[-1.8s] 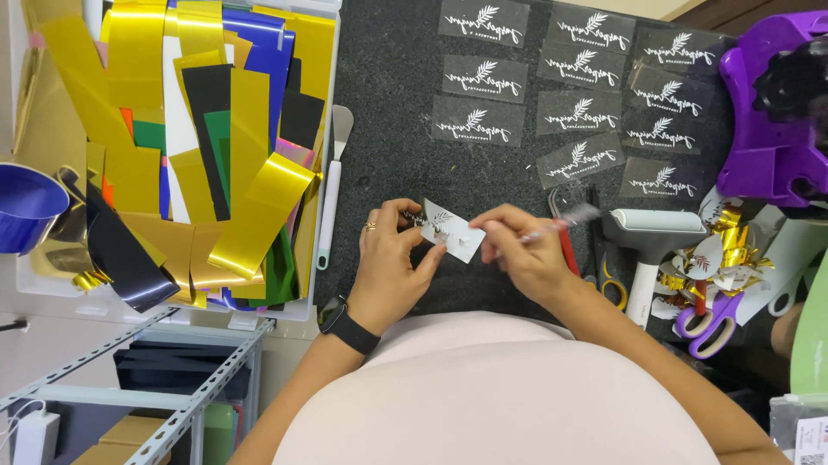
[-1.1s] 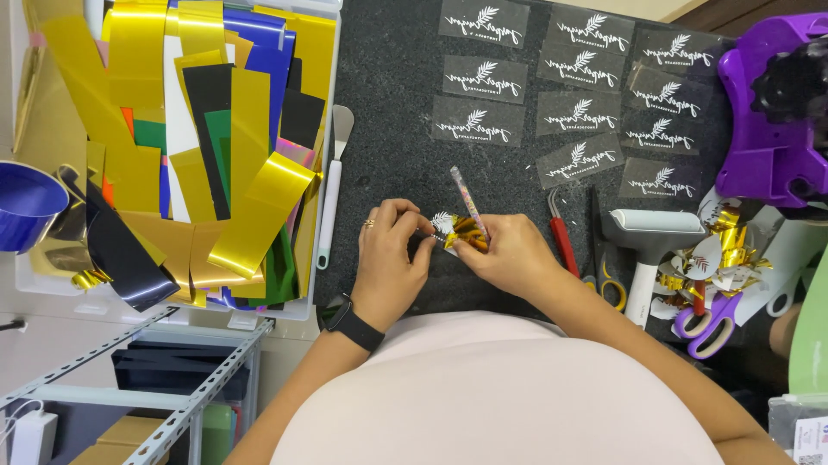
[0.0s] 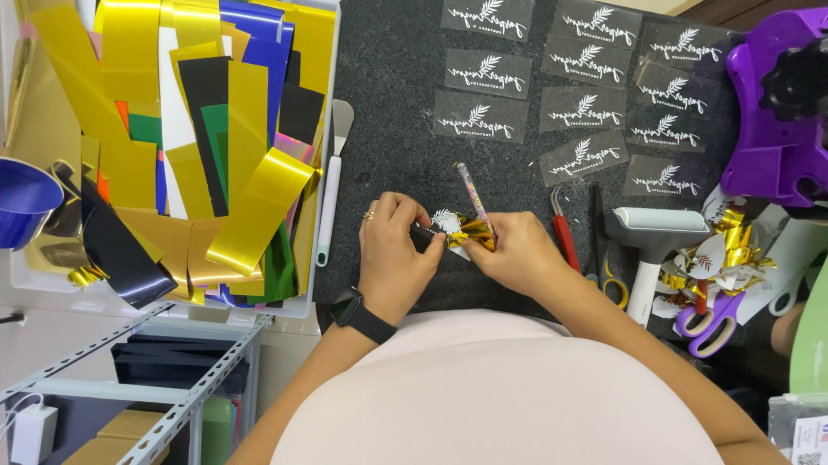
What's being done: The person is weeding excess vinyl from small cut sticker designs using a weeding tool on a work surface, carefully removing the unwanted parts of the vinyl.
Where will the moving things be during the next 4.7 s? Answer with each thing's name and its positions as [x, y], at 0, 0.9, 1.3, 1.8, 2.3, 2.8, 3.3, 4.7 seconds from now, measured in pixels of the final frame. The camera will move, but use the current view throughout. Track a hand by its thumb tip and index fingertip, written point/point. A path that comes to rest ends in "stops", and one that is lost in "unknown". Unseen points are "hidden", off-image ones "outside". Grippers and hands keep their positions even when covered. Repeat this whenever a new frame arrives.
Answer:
pink patterned weeding pen: [475, 200] [490, 203] [510, 206] [514, 210] [492, 182] [474, 142] [524, 118] [523, 300]
gold and white excess vinyl piece: [466, 232] [471, 235] [480, 236] [485, 234] [470, 220] [467, 204] [502, 155] hidden
left hand: [437, 235]/[426, 231] [438, 236]/[429, 229] [438, 235]/[431, 228] [438, 238]/[431, 227] [464, 253]/[444, 225] [462, 262]/[436, 188] [458, 266]/[438, 193] [458, 297]/[467, 258]
right hand: [470, 242]/[475, 244] [478, 249]/[482, 248] [498, 252]/[507, 255] [517, 252]/[530, 257] [488, 218]/[492, 219] [483, 177]/[497, 187] [524, 161]/[547, 176] [469, 261]/[476, 269]

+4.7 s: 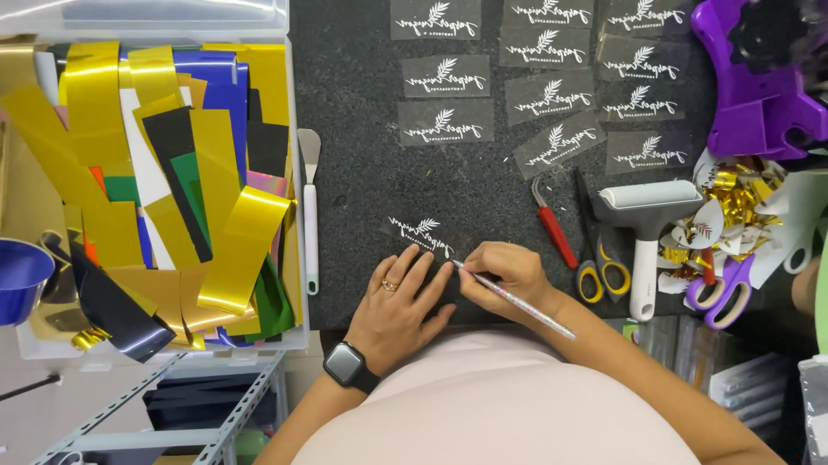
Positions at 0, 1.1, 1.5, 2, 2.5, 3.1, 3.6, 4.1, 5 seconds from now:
pink patterned weeding pen: [514, 300] [500, 311] [508, 304] [505, 306] [502, 310] [503, 290] [493, 305] [488, 307] [616, 286]
right hand: [454, 267]/[462, 275] [453, 269]/[464, 284] [451, 266]/[466, 281] [450, 262]/[468, 281] [453, 263]/[466, 284] [450, 254]/[443, 263] [447, 263]/[456, 273] [445, 263]/[450, 265] [558, 215]/[567, 210]

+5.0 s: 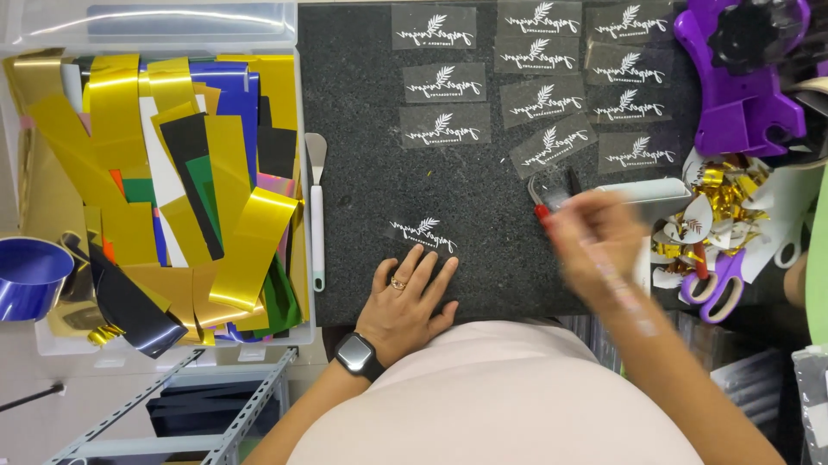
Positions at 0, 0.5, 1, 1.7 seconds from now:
pink patterned weeding pen: [611, 276] [492, 266] [487, 268] [485, 269]
right hand: [554, 210]/[563, 206] [435, 248]/[448, 260] stops

